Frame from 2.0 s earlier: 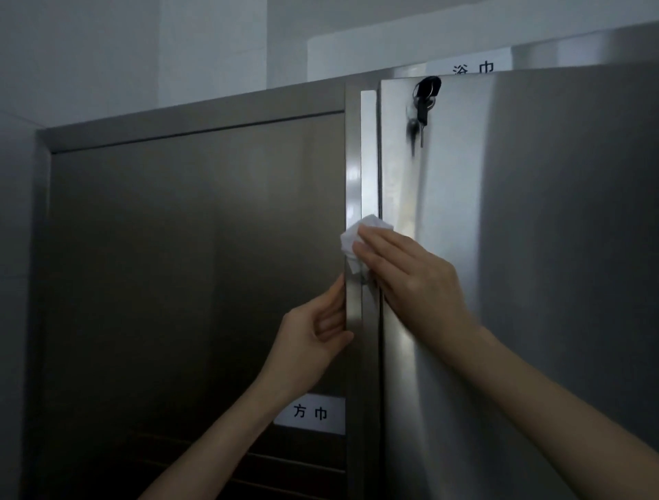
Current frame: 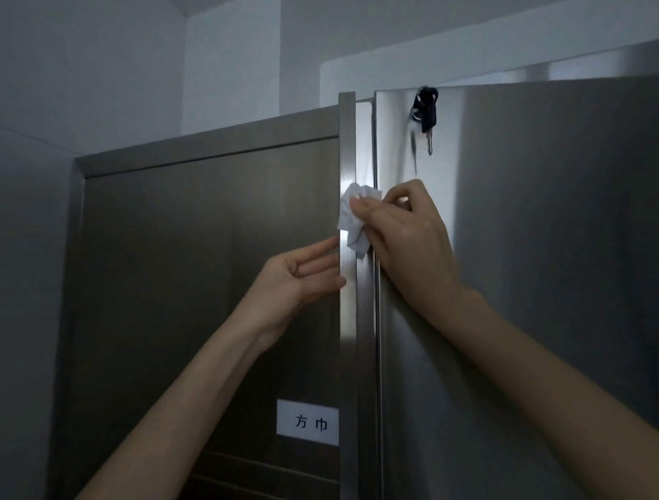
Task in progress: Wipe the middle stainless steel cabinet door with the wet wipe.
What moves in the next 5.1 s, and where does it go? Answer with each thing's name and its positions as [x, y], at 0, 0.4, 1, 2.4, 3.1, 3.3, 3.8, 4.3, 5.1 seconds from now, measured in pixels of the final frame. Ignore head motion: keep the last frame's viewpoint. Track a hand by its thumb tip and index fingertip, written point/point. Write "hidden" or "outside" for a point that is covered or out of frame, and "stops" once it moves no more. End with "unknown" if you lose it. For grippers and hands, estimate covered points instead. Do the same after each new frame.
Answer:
white wet wipe: [355, 214] [356, 320] [346, 306] outside outside [346, 476] [357, 437] [354, 453] outside
stainless steel cabinet door with keyed lock: [515, 299] [509, 300] [503, 303] [484, 326] [486, 328] [489, 326] [502, 316] [502, 316] [495, 326]
left hand: [338, 287]/[339, 241] [320, 325]/[339, 284] [324, 289]/[340, 280] [338, 397]/[342, 373] [334, 455]/[343, 427] [317, 451]/[342, 430] [315, 464]/[342, 436] [319, 478]/[344, 443] [326, 473]/[346, 438]
right hand: [364, 212]/[360, 198] [359, 323]/[358, 309] [357, 318]/[349, 290] outside outside [357, 493]/[357, 471] [354, 469]/[359, 439] [355, 488]/[363, 464] outside

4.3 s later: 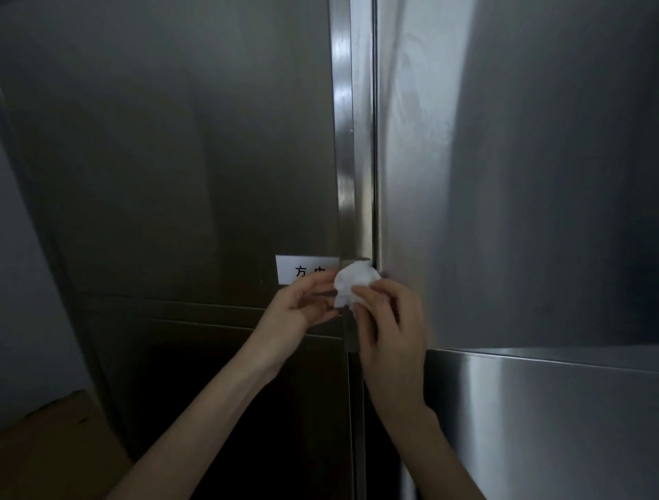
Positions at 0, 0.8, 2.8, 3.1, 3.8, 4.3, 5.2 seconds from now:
white wet wipe: [354, 281] [352, 324] hidden [344, 59] outside [355, 202] [374, 454]
stainless steel cabinet door with keyed lock: [510, 139] [502, 148] [516, 140] [515, 136] [501, 142] [481, 246] [481, 246]
left hand: [323, 305]/[344, 277] [329, 300]/[346, 271] [343, 176]/[341, 158] [361, 171]/[350, 160] [358, 179]/[346, 131] [342, 250]/[338, 205] [346, 369]/[344, 328]
right hand: [356, 306]/[362, 290] [353, 335]/[354, 318] unknown

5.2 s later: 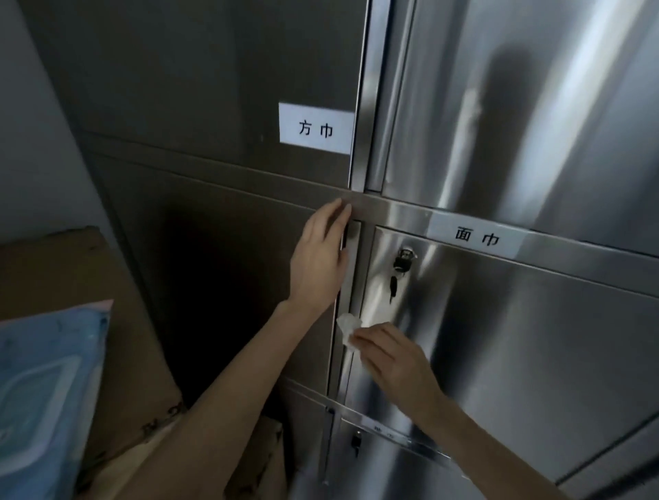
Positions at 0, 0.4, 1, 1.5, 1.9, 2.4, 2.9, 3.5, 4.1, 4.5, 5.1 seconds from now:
white wet wipe: [348, 328] [353, 277] [345, 260] [344, 259] [346, 245] [338, 303] [325, 382] [329, 370] [346, 322] [352, 283] [356, 256]
left hand: [338, 249]/[344, 206] [344, 288]/[331, 248] [347, 317]/[333, 280] [340, 290]/[325, 258] [335, 287]/[326, 253] [324, 289]/[328, 267] [314, 341]/[318, 324] [315, 341]/[316, 324] [327, 325]/[320, 304] [336, 338]/[327, 303] [342, 322]/[331, 294]
right hand: [359, 352]/[350, 337] [361, 294]/[357, 283] [354, 269]/[351, 264] [353, 266]/[351, 261] [360, 254]/[352, 252] [350, 313]/[341, 307] [331, 389]/[334, 382] [332, 379]/[337, 369] [351, 329]/[354, 324] [364, 287]/[362, 297] [367, 268]/[364, 268]

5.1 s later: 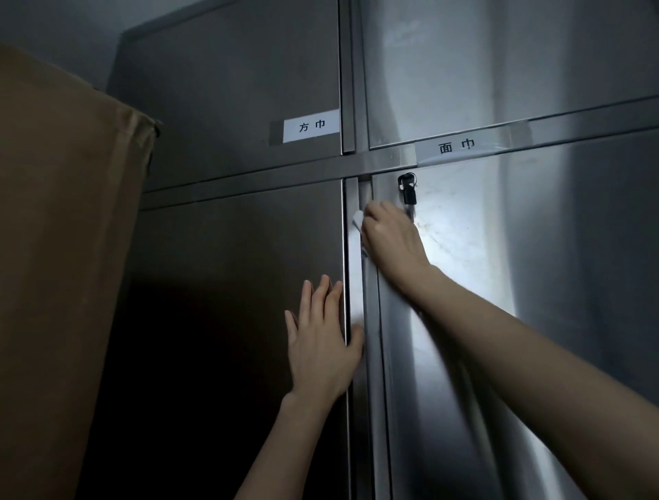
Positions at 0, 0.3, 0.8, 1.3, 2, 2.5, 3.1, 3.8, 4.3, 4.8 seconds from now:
white wet wipe: [358, 222] [360, 244] [364, 286] [369, 333] outside outside outside outside outside outside
left hand: [358, 315]/[338, 274] [358, 322]/[348, 277] [358, 315]/[343, 274] [349, 356]/[335, 303] outside/[349, 496] outside outside outside outside outside
right hand: [372, 243]/[370, 236] [385, 218]/[371, 215] [391, 262]/[377, 250] [375, 314]/[377, 319] outside outside outside outside outside outside

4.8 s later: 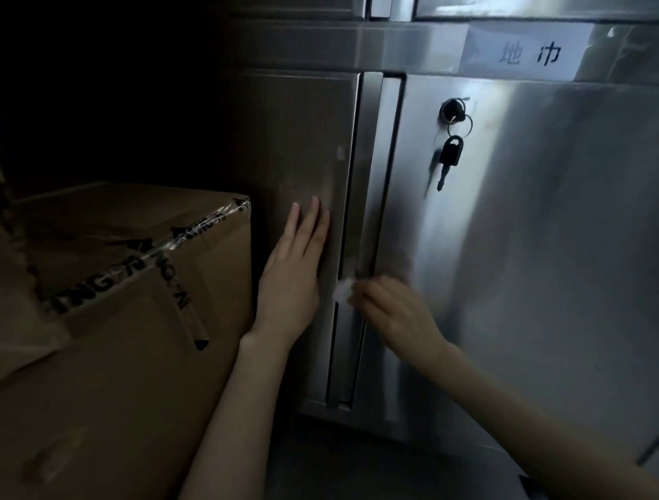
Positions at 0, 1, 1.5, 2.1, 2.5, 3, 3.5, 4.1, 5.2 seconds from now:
white wet wipe: [344, 292] [381, 315] [353, 299] [360, 276] [367, 222] [373, 176] [361, 306] [332, 396] [360, 325]
left hand: [306, 277]/[323, 210] [335, 310]/[343, 247] [327, 318]/[341, 254] [330, 318]/[349, 250] [354, 289]/[344, 219] [354, 297]/[342, 221] [319, 319]/[343, 259] [299, 312]/[342, 258] [307, 312]/[342, 257]
right hand: [353, 291]/[352, 285] [397, 327]/[391, 317] [365, 322]/[356, 298] [379, 286]/[369, 275] [383, 214]/[378, 214] [381, 167]/[381, 164] [365, 318]/[359, 302] [335, 402]/[338, 396] [374, 327]/[375, 315]

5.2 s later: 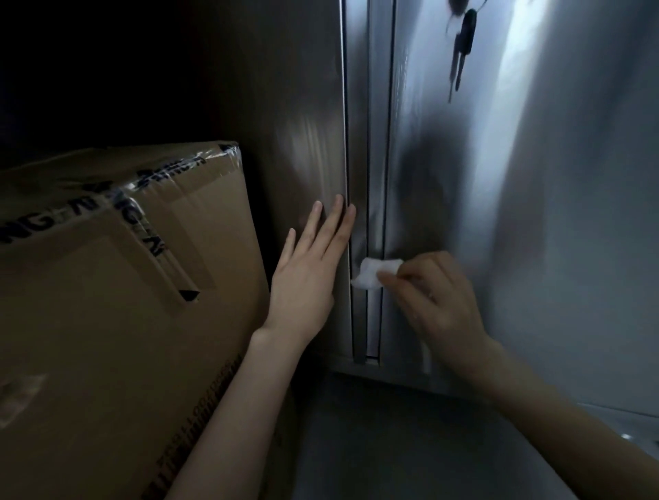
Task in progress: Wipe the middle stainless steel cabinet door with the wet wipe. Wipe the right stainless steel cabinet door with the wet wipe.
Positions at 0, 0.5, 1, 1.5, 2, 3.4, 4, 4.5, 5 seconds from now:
white wet wipe: [374, 273] [361, 270] [363, 298] [360, 360] [568, 325] hidden hidden hidden hidden
left hand: [319, 266]/[347, 201] [322, 264]/[344, 201] [321, 267]/[347, 204] [319, 274]/[347, 205] [463, 282]/[489, 210] unknown
right hand: [390, 274]/[390, 261] [359, 284]/[372, 252] [369, 304]/[365, 292] [364, 365]/[368, 365] [604, 312]/[576, 312] unknown

